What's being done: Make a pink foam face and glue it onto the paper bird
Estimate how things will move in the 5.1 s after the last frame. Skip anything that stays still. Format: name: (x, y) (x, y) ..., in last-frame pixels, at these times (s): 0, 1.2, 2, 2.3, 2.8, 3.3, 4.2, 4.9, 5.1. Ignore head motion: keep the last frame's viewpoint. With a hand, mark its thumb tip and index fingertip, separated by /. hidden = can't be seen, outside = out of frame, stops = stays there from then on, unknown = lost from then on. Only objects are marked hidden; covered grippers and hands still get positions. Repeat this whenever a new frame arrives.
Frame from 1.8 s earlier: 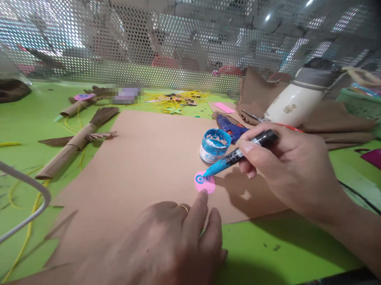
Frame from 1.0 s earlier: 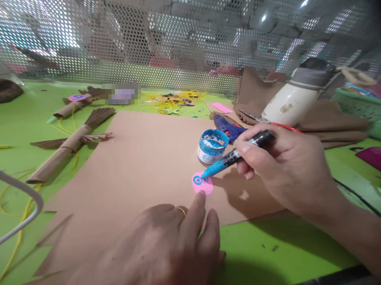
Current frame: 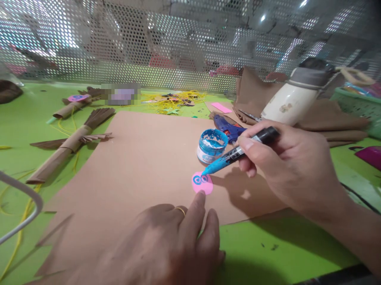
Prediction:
left hand: (210, 241)/(211, 222) (209, 240)/(209, 218) (212, 239)/(210, 219) (210, 242)/(211, 221) (209, 239)/(211, 220) (209, 236)/(210, 218) (210, 238)/(210, 215) stops
right hand: (240, 142)/(240, 151) (238, 142)/(238, 151) (238, 141)/(238, 150) (242, 140)/(240, 151) (241, 141)/(240, 151) (243, 140)/(243, 150) (242, 140)/(240, 149) (246, 138)/(242, 145) (242, 141)/(239, 149)

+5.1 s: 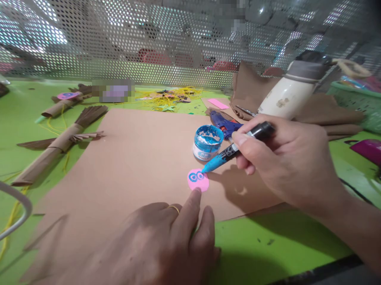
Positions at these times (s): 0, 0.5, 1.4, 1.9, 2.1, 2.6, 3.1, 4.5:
blue and black paint marker: (238, 148) (242, 147) (255, 131) (283, 99) (251, 107) (231, 115) (281, 109) (232, 152)
left hand: (207, 238)/(207, 212) (208, 236)/(207, 212) (209, 250)/(196, 238) (202, 248)/(193, 240) (201, 251)/(191, 245) (206, 256)/(191, 245) (209, 241)/(192, 237) (206, 238)/(210, 216)
right hand: (237, 137)/(235, 145) (240, 134)/(238, 144) (270, 120)/(260, 119) (305, 80)/(290, 92) (269, 85)/(261, 100) (237, 97)/(235, 113) (307, 78)/(290, 98) (232, 146)/(230, 150)

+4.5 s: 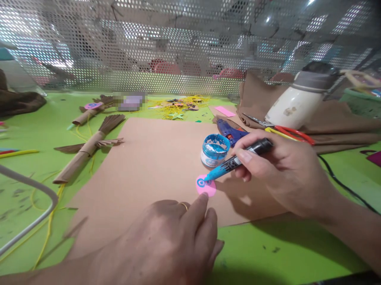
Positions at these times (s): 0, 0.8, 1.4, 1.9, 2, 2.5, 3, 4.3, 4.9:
left hand: (213, 239)/(217, 219) (219, 238)/(213, 222) (219, 236)/(209, 225) (221, 237)/(213, 223) (221, 238)/(210, 224) (219, 232)/(208, 222) (220, 234)/(209, 223) stops
right hand: (238, 155)/(236, 158) (239, 154)/(238, 159) (245, 150)/(245, 157) (239, 157)/(240, 161) (239, 159)/(240, 160) (241, 157)/(241, 160) (243, 149)/(245, 154) (242, 149)/(241, 154) (244, 148)/(245, 155)

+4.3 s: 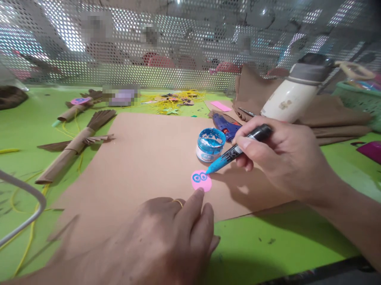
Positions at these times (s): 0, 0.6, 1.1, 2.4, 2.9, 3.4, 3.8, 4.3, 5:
blue and black paint marker: (238, 150) (240, 150) (256, 135) (276, 127) (239, 151) (238, 153) (238, 152) (240, 150) (235, 151)
right hand: (237, 142)/(237, 148) (239, 141)/(240, 148) (264, 120)/(262, 129) (296, 99)/(289, 110) (240, 143)/(239, 149) (237, 145)/(238, 151) (239, 144)/(238, 149) (241, 141)/(239, 147) (236, 143)/(234, 147)

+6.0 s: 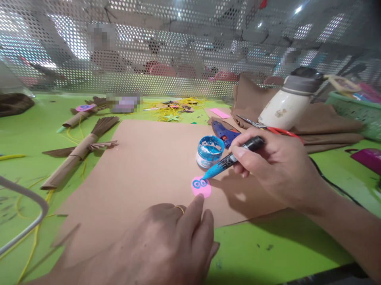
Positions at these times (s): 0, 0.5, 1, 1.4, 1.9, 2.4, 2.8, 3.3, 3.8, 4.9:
blue and black paint marker: (233, 158) (239, 158) (237, 163) (239, 159) (243, 157) (247, 158) (245, 156) (237, 167) (234, 168) (238, 164)
left hand: (212, 235)/(208, 221) (212, 237)/(207, 223) (213, 233)/(207, 218) (212, 240)/(205, 225) (216, 242)/(208, 225) (214, 246)/(215, 221) (213, 249)/(206, 231) (213, 241)/(208, 221) (211, 240)/(202, 227) (202, 241)/(196, 241)
right hand: (234, 150)/(233, 156) (238, 148)/(239, 155) (237, 150)/(239, 161) (239, 150)/(239, 156) (244, 148)/(243, 155) (247, 145)/(245, 155) (248, 144)/(245, 150) (236, 158)/(237, 166) (233, 160)/(232, 166) (238, 156)/(235, 160)

